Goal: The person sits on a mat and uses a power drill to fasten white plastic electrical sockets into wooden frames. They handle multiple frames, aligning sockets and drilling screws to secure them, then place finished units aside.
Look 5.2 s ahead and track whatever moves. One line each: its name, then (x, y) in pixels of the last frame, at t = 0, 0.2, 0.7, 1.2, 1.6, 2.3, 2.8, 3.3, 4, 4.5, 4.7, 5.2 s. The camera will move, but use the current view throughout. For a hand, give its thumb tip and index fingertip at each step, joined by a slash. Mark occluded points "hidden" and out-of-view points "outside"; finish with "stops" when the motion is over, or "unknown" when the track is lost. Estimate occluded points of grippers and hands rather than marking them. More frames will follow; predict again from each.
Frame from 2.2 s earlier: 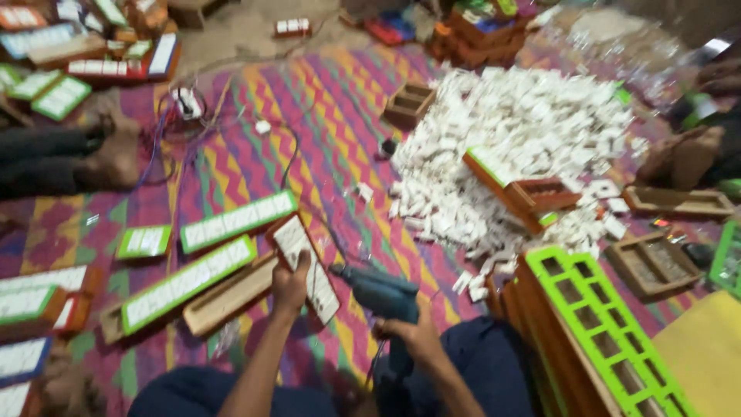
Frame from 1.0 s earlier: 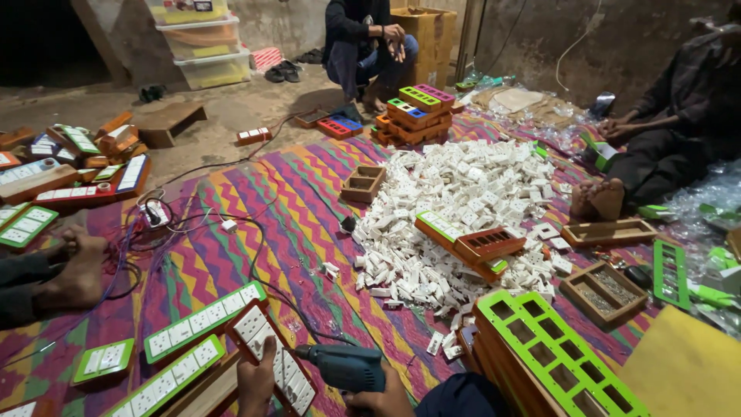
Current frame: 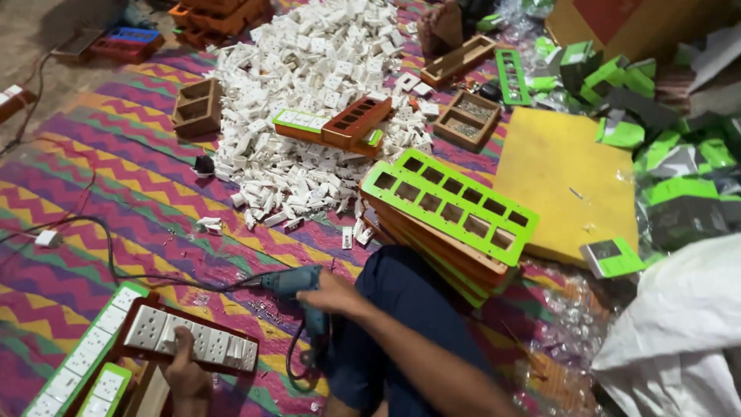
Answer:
dark red panel with white sockets: (191, 338) (190, 336) (192, 335) (196, 333) (198, 329) (232, 282) (225, 276) (215, 279) (222, 282) (224, 286) (230, 283) (248, 281)
wooden box with lime green slotted face: (441, 213) (441, 213) (438, 216) (443, 213) (431, 220) (210, 66) (190, 69) (185, 11) stops
left hand: (178, 326)/(171, 317) (179, 322)/(165, 320) (178, 322)/(176, 315) (184, 318)/(180, 309) (186, 314)/(180, 304) (234, 288)/(232, 297) (233, 279)/(230, 283) (227, 285)/(225, 290) (234, 288)/(230, 288) (234, 289)/(245, 295) (237, 290)/(247, 295) (252, 288)/(247, 289)
right hand: (295, 294)/(297, 279) (382, 283)/(396, 245) (469, 263)/(507, 213) (472, 264)/(509, 220) (452, 270)/(490, 228) (188, 86)/(227, 93) (153, 84)/(209, 72) (214, 186)/(212, 169) (274, 306)/(274, 300) (274, 304)/(275, 300) (271, 309)/(272, 302) (266, 302)/(260, 284)

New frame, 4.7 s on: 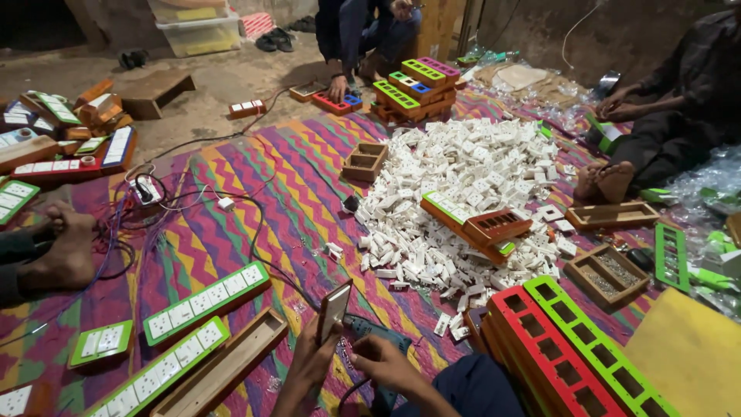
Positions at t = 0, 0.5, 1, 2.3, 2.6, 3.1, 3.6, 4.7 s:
dark red panel with white sockets: (335, 313) (346, 319) (341, 341) (305, 337) (298, 341) (290, 345) stops
left hand: (339, 323)/(339, 332) (350, 328)/(342, 327) (327, 319)/(343, 323) (279, 316)/(312, 321) (279, 309)/(288, 322) (251, 303)/(284, 307) (260, 307)/(284, 307) (295, 326)/(297, 324)
right hand: (351, 357)/(352, 350) (351, 348)/(352, 328) (357, 338)/(353, 346) (384, 356)/(388, 350) (380, 350)/(376, 347) (374, 373)/(374, 342) (374, 375)/(381, 341) (392, 365)/(397, 331)

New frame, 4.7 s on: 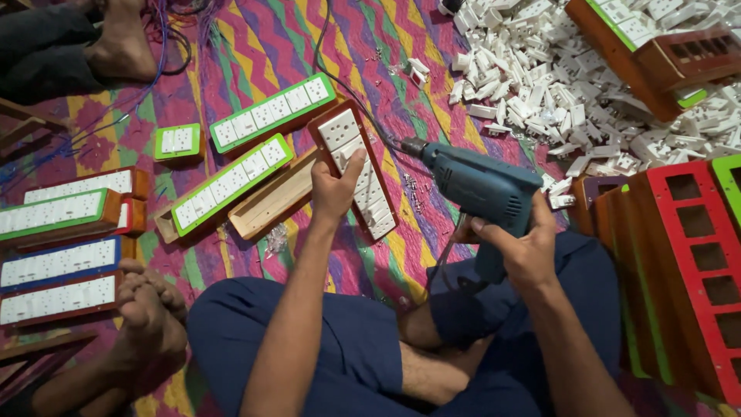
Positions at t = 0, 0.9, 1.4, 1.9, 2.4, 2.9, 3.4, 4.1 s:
teal power drill: (484, 192) (461, 209) (465, 209) (468, 205) (470, 205) (498, 181) (478, 179) (482, 189)
dark red panel with white sockets: (357, 173) (358, 168) (364, 167) (362, 168) (362, 170) (356, 170) (401, 169) (441, 199)
left hand: (362, 153)/(365, 151) (361, 150)/(366, 152) (366, 149)/(368, 142) (364, 148)/(370, 147) (365, 149)/(370, 153) (357, 141)/(360, 134) (414, 147)/(420, 153) (403, 171)/(441, 164)
right hand: (476, 223)/(492, 184) (458, 237)/(467, 200) (461, 238)/(476, 199) (468, 232)/(478, 199) (465, 231)/(478, 200) (492, 205)/(489, 191) (481, 190)/(483, 190) (467, 190)/(438, 208)

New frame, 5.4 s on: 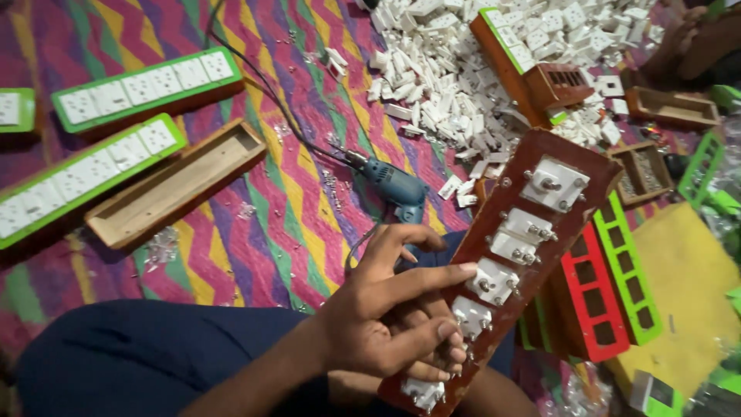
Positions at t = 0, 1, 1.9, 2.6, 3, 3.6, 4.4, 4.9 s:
dark red panel with white sockets: (504, 269) (576, 283) (406, 243) (487, 200) (444, 183) (359, 208) (352, 205) (356, 212)
left hand: (444, 322)/(464, 267) (483, 371)/(479, 318) (385, 267)/(378, 246) (334, 207)/(320, 205) (348, 188)/(345, 179) (356, 198)/(382, 200) (355, 193)/(374, 200) (367, 209)/(365, 204)
right hand: (445, 295)/(460, 328) (446, 296)/(455, 325) (444, 275)/(434, 294) (473, 235)/(448, 247) (455, 189)/(435, 214) (402, 214)/(381, 238) (395, 205)/(388, 215) (378, 219)/(378, 216)

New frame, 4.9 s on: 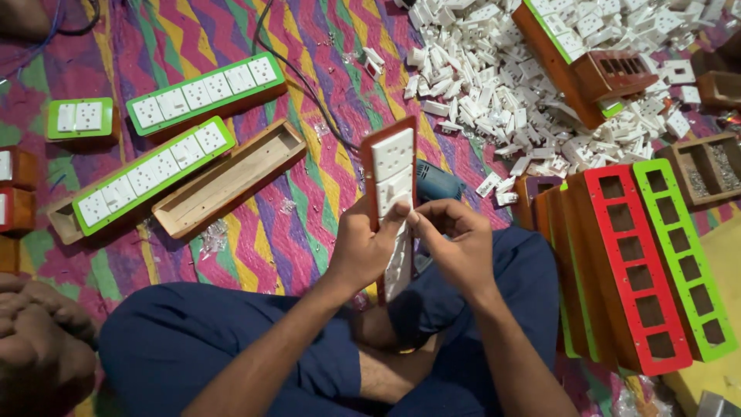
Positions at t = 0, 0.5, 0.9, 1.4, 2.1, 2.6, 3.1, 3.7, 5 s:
dark red panel with white sockets: (393, 208) (392, 217) (350, 194) (127, 205) (179, 199) (289, 182) (369, 231) (370, 238) (375, 242)
left hand: (403, 206)/(401, 201) (411, 220)/(411, 208) (363, 177)/(354, 165) (101, 139)/(69, 130) (158, 152)/(151, 159) (236, 147)/(298, 149) (352, 198)/(363, 195) (364, 207)/(369, 204) (362, 188)/(379, 206)
right hand: (413, 216)/(414, 212) (410, 217)/(418, 218) (420, 211)/(424, 210) (396, 221)/(398, 219) (347, 233)/(353, 228) (346, 240)/(352, 232) (379, 201)/(376, 193) (381, 197)/(380, 189) (383, 208)/(388, 197)

